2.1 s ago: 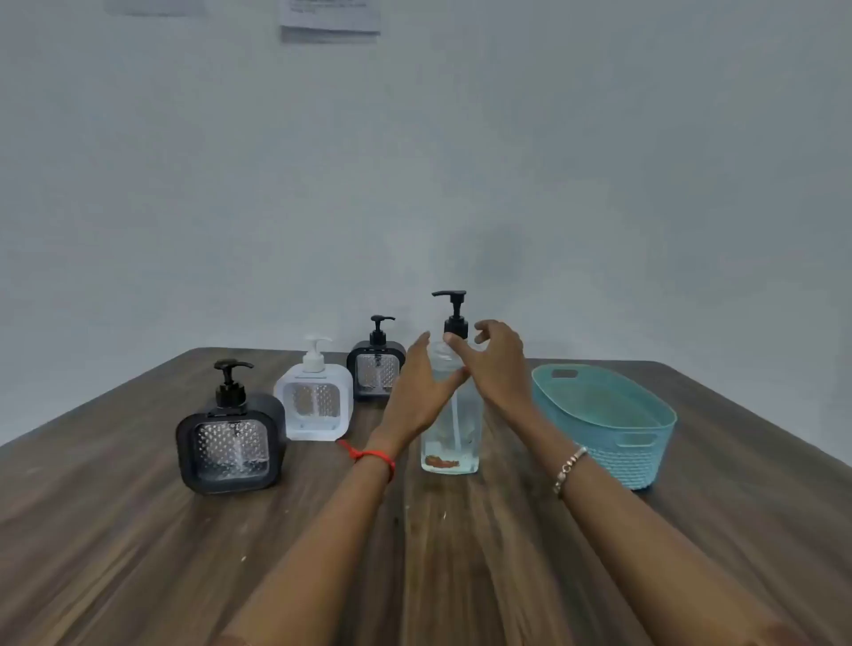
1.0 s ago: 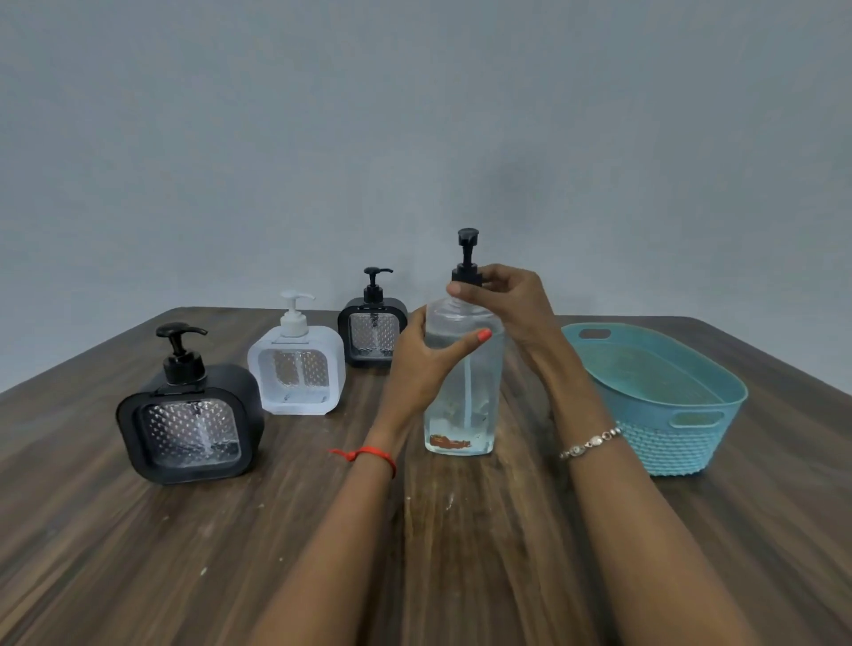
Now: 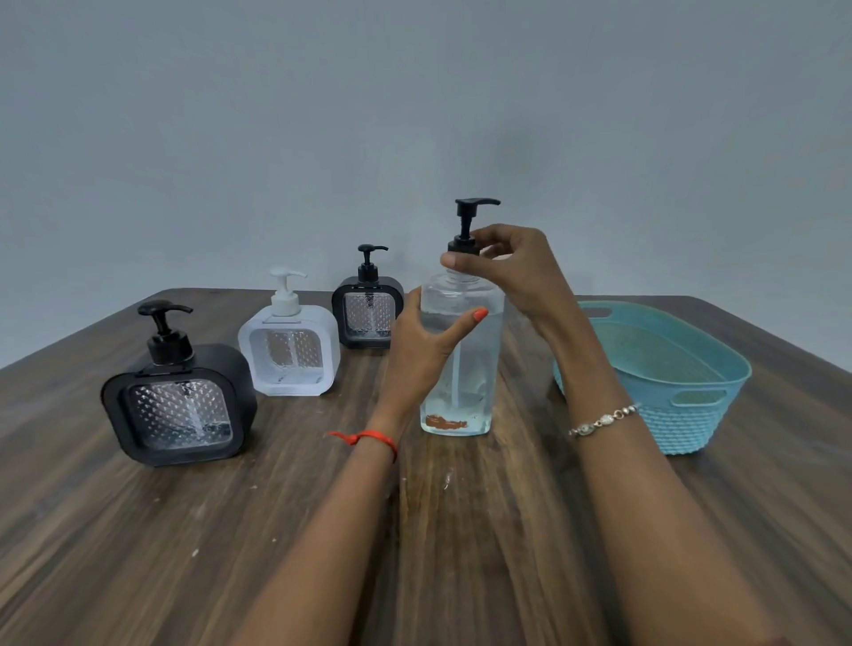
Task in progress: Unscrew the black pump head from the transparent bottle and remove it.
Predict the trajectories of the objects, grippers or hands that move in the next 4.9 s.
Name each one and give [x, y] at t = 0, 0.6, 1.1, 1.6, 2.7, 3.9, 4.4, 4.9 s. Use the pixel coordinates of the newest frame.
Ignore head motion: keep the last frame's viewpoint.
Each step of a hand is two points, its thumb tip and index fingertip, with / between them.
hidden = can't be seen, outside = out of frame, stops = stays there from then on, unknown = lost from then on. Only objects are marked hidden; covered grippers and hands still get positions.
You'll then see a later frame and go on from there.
black pump head with long tube: [463, 245] [463, 246] [464, 243] [464, 243] [488, 188] outside [598, 292] [540, 461]
left hand: [482, 307]/[453, 283] [483, 308]/[456, 284] [481, 310]/[457, 283] [480, 309]/[454, 283] [482, 309]/[455, 282] [485, 310]/[457, 284] [479, 310]/[454, 280] [473, 324]/[445, 293]
right hand: [444, 254]/[453, 245] [445, 259]/[461, 235] [453, 256]/[469, 224] [447, 261]/[458, 237] [462, 191]/[468, 187] outside [585, 316]/[564, 258] [560, 467]/[506, 435]

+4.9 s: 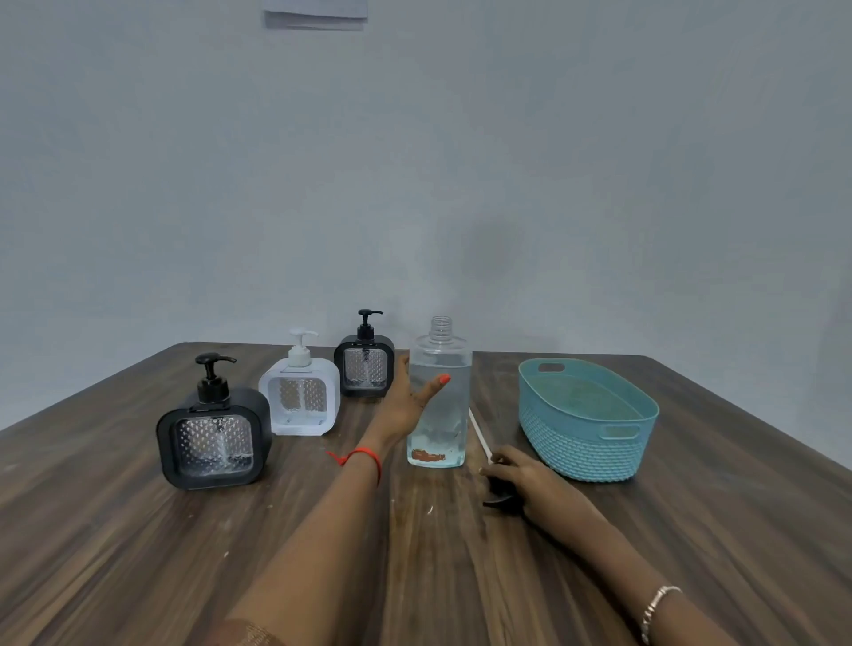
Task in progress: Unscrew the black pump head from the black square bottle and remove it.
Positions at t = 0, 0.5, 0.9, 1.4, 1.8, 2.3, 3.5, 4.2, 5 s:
black square bottle: [214, 440] [214, 440] [214, 440] [225, 440] [268, 446] [346, 472] [365, 456] [365, 459] [328, 429]
black pump head with short tube: [212, 385] [212, 385] [212, 385] [213, 382] [248, 383] [340, 399] [371, 389] [393, 357] [400, 522]
left hand: [448, 374]/[428, 350] [430, 399]/[397, 371] [276, 375]/[276, 363] [225, 438]/[172, 401] [256, 444]/[244, 414] [324, 466]/[344, 428] [360, 454]/[353, 413] [358, 462]/[356, 417] [325, 420]/[300, 393]
right hand: [518, 491]/[475, 465] [497, 436]/[464, 421] [310, 392]/[302, 384] [198, 395]/[232, 372] [223, 401]/[241, 406] [327, 418]/[314, 401] [347, 402]/[371, 376] [384, 368]/[376, 356] [416, 511]/[373, 494]

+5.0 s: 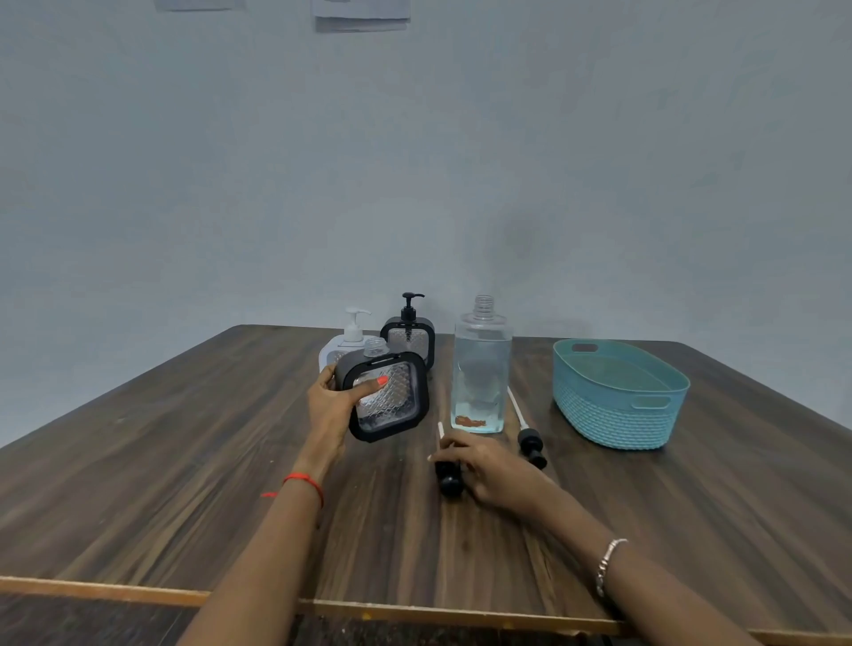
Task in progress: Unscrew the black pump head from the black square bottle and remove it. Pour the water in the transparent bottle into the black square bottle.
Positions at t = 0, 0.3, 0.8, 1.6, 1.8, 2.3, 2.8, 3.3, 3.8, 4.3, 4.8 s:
tall transparent bottle: [481, 372] [481, 372] [481, 372] [480, 362] [479, 361] [507, 345] stops
black square bottle: [383, 394] [392, 393] [404, 383] [414, 354] [413, 355] [419, 341] [427, 341] [430, 345] [430, 347] stops
black pump head with short tube: [449, 473] [446, 469] [437, 467] [423, 466] stops
left hand: [384, 383]/[362, 360] [392, 382]/[371, 359] [406, 373]/[387, 352] [414, 347]/[399, 325] [416, 349]/[397, 327] [432, 339]/[402, 316] [443, 343]/[414, 320] [449, 346]/[419, 324] [449, 348]/[418, 323] [448, 352]/[418, 326] [448, 354]/[419, 331]
right hand: [464, 464]/[426, 448] [463, 467]/[427, 443] [468, 454]/[425, 433] [462, 362]/[480, 334] [460, 359]/[484, 334] [479, 345]/[506, 304] [484, 358]/[501, 307] [486, 360]/[499, 309] stops

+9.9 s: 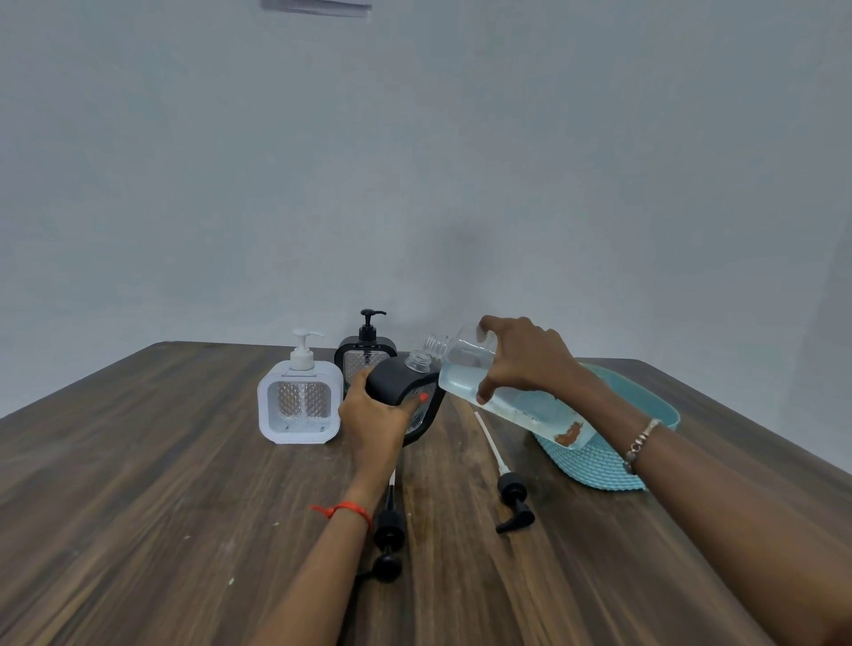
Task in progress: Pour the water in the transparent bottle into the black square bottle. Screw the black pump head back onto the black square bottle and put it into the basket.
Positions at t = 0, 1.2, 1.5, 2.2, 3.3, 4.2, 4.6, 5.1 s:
tall transparent bottle: [509, 390] [461, 405] [460, 408] [481, 492] stops
black square bottle: [405, 396] [377, 402] [379, 404] [373, 413] [421, 407] [440, 413] [455, 417] [459, 418]
black pump head with short tube: [390, 530] [390, 530] [390, 530] [391, 531] [431, 298] [439, 336] [457, 334] [460, 334]
left hand: [427, 393]/[385, 366] [392, 387]/[359, 372] [396, 389]/[362, 373] [387, 401]/[355, 384] [424, 394]/[400, 363] [443, 401]/[420, 367] [458, 403]/[437, 367] [467, 399]/[442, 369]
right hand: [471, 396]/[477, 336] [447, 403]/[459, 367] [441, 405]/[452, 364] [401, 501]/[365, 497] [414, 331]/[422, 304] [463, 332]/[459, 322] [436, 341]/[439, 338] [431, 339]/[457, 349]

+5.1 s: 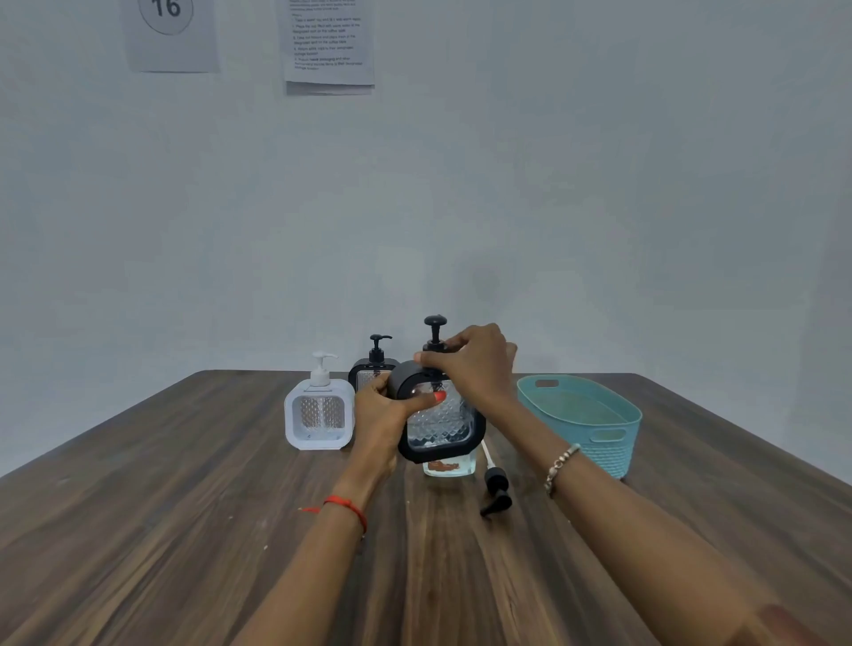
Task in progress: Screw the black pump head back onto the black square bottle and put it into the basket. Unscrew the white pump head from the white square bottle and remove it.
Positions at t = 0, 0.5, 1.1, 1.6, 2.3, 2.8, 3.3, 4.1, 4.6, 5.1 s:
black square bottle: [438, 413] [439, 415] [456, 423] [536, 399] [592, 394] [590, 411] stops
black pump head with short tube: [435, 348] [435, 350] [459, 360] [539, 340] [592, 351] [593, 387] stops
left hand: [444, 398]/[424, 375] [438, 405]/[425, 379] [464, 414]/[444, 387] [537, 381]/[520, 361] [593, 381]/[571, 372] [594, 414]/[581, 412] [589, 404]/[565, 384] [381, 380]/[367, 347] [326, 429]/[287, 398] [325, 412]/[303, 394]
right hand: [413, 352]/[435, 359] [425, 360]/[428, 343] [444, 374]/[456, 352] [555, 382]/[553, 345] [608, 384]/[602, 354] [609, 418]/[593, 393] [607, 397]/[602, 387] [390, 349]/[391, 324] [341, 419]/[360, 393] [330, 406]/[345, 393]

